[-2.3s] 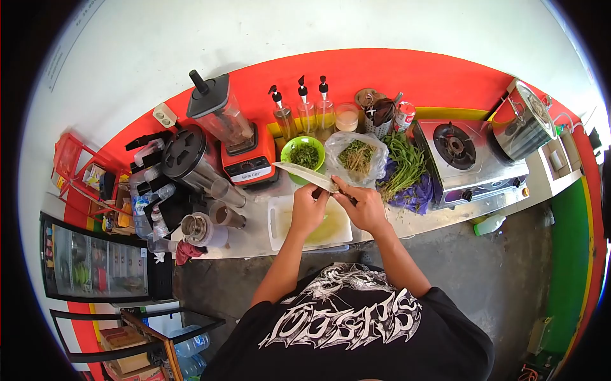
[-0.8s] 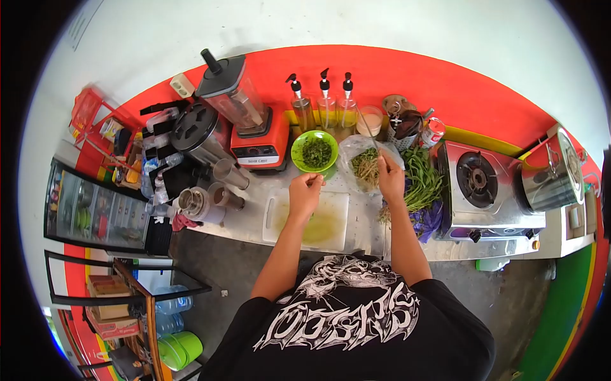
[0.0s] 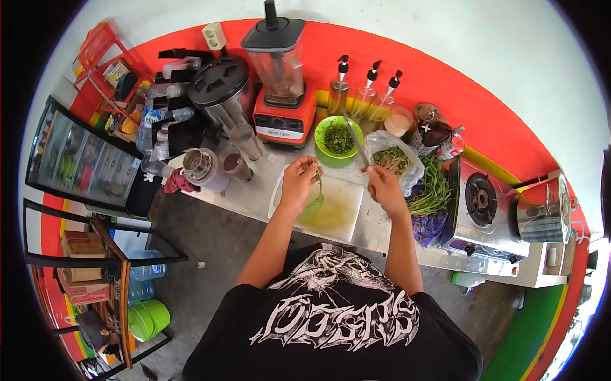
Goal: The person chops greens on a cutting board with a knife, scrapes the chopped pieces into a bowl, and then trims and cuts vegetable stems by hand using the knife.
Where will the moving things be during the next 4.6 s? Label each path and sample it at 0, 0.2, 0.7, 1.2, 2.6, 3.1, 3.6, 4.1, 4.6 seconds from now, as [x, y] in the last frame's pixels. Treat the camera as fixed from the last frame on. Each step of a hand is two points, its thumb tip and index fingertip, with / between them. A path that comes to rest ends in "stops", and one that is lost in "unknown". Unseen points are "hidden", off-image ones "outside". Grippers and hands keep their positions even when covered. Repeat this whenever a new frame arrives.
large kitchen knife: [359, 146] [322, 159] [313, 158] [363, 190] [289, 185] [283, 190] [303, 187] [304, 201] [285, 188]
long green vegetable stem: [319, 192] [317, 200] [307, 184] [319, 211] [295, 192] [286, 190] [288, 185] [269, 189] [283, 190]
left hand: [315, 161]/[316, 159] [307, 163]/[308, 160] [298, 177]/[301, 175] [303, 187]/[302, 185] [295, 202]/[298, 201] [284, 197]/[287, 197] [283, 194]/[286, 192] [271, 190]/[277, 189] [280, 189]/[285, 189]
right hand: [370, 166]/[364, 171] [326, 183]/[331, 178] [310, 185]/[316, 187] [342, 206]/[342, 209] [293, 209]/[297, 197] [284, 205]/[288, 192] [299, 196]/[304, 188] [308, 200]/[302, 207] [286, 200]/[289, 189]

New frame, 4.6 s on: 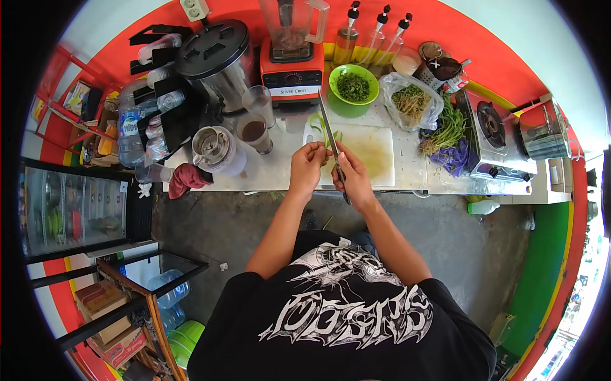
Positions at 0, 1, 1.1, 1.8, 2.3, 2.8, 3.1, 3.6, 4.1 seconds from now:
large kitchen knife: [331, 141] [341, 144] [346, 143] [335, 141] [331, 132] [329, 131] [328, 127] [333, 132] [343, 147]
left hand: [324, 145]/[327, 144] [320, 144]/[321, 137] [316, 142]/[317, 136] [330, 149]/[330, 146] [333, 150]/[335, 148] [330, 149]/[329, 147] [329, 138]/[329, 139] stops
right hand: [340, 152]/[334, 141] [346, 152]/[339, 143] [351, 152]/[344, 145] [345, 149]/[336, 143] [341, 143]/[331, 137] [341, 141]/[328, 149] [341, 143]/[329, 137] [345, 146]/[329, 147] [348, 146]/[342, 156]

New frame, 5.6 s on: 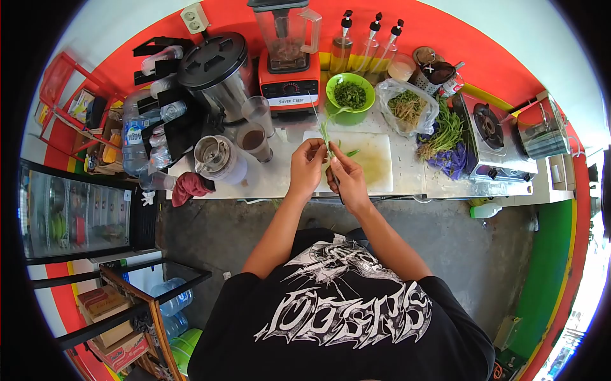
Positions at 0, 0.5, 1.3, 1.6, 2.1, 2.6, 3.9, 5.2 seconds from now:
large kitchen knife: [326, 145] [329, 145] [331, 141] [335, 146] [328, 152] [328, 154] [342, 154] [330, 143]
long green vegetable stem: [327, 145] [328, 143] [330, 145] [324, 147] [327, 155] [328, 154] [319, 155] [326, 152]
left hand: [325, 143]/[326, 142] [324, 145]/[326, 145] [331, 148]/[331, 147] [321, 148]/[322, 146] [323, 152]/[323, 151] [324, 154]/[324, 152] [315, 150]/[315, 150] [325, 154]/[325, 153]
right hand: [333, 157]/[329, 143] [335, 156]/[329, 145] [340, 157]/[332, 144] [340, 162]/[335, 150] [334, 169]/[329, 154] [336, 168]/[328, 157] [349, 158]/[343, 165] [338, 151]/[331, 157]

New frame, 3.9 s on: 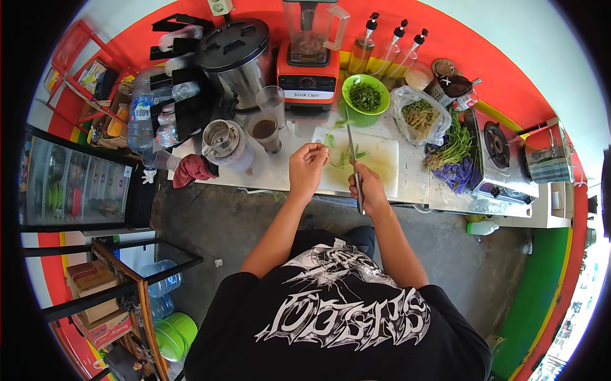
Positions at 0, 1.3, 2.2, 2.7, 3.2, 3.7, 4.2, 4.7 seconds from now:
large kitchen knife: [352, 154] [343, 142] [345, 151] [362, 142] [350, 134] [333, 130] [343, 148] [348, 146]
long green vegetable stem: [330, 152] [337, 150] [333, 153] [332, 146] [345, 151] [342, 147] [328, 154] [332, 160]
left hand: [327, 146]/[326, 147] [336, 152]/[336, 151] [332, 151]/[334, 150] [331, 146]/[331, 146] [344, 151]/[343, 148] [339, 151]/[337, 149] [328, 157]/[327, 152] [334, 150]/[333, 150]
right hand: [359, 159]/[352, 166] [351, 151]/[343, 156] [351, 151]/[342, 154] [367, 152]/[360, 150] [357, 145]/[348, 137] [345, 147]/[346, 136] [349, 153]/[344, 157] [357, 153]/[342, 158]

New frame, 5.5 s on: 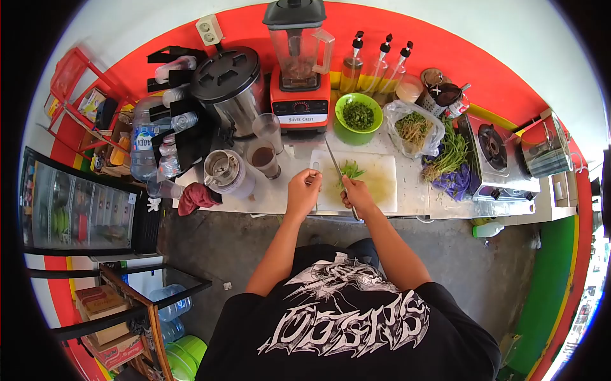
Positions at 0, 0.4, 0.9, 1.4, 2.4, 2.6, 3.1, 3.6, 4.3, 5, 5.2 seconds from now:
large kitchen knife: [339, 173] [377, 176] [346, 182] [359, 181] [350, 167] [359, 153] [363, 148] [375, 155] [337, 187] [322, 196] [319, 199]
long green vegetable stem: [316, 186] [313, 185] [310, 194] [334, 203] [320, 169] [333, 186] [343, 167] [347, 152] [322, 151] [300, 161] [303, 165]
left hand: [321, 174]/[320, 176] [311, 171]/[312, 169] [307, 180]/[308, 179] [328, 183]/[330, 184] [321, 159]/[321, 156] [330, 180]/[333, 176] [341, 184]/[343, 181] [354, 163]/[353, 158] [333, 168]/[329, 154] [316, 177]/[311, 164] [315, 179]/[312, 168]
right hand: [342, 175]/[339, 182] [369, 191]/[376, 182] [342, 197]/[349, 180] [353, 206]/[358, 194] [336, 191]/[338, 195] [338, 176]/[342, 181] [343, 170]/[344, 177] [385, 178]/[373, 176] [359, 203]/[359, 184] [348, 210]/[350, 192] [344, 213]/[345, 194]

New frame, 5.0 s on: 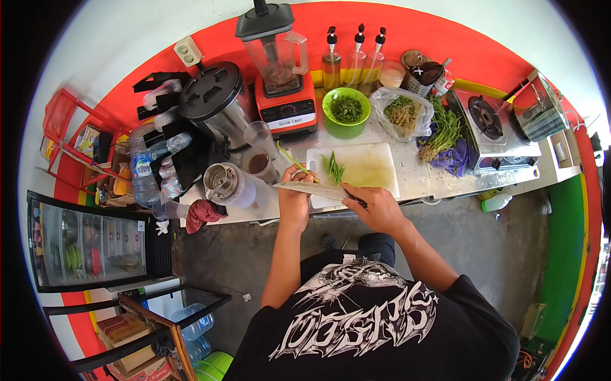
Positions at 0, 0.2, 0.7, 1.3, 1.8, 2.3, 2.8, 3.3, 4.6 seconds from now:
large kitchen knife: [320, 191] [317, 194] [310, 191] [312, 180] [314, 179] [321, 177] [319, 175] [322, 165] [351, 142]
long green vegetable stem: [293, 161] [297, 165] [295, 165] [296, 155] [293, 155] [302, 152] [306, 153] [312, 152] [320, 164]
left hand: [311, 174]/[304, 162] [310, 176]/[306, 166] [307, 175]/[303, 166] [309, 165]/[303, 155] [310, 164]/[302, 154] [319, 162]/[310, 151] [325, 164]/[315, 152] [330, 168]/[322, 152] [337, 173]/[339, 169]
right hand: [347, 201]/[347, 184] [343, 204]/[342, 186] [336, 200]/[334, 181] [338, 192]/[338, 173] [339, 190]/[339, 173] [346, 189]/[346, 172] [344, 187]/[344, 167] [345, 181]/[340, 159] [344, 168]/[344, 171]

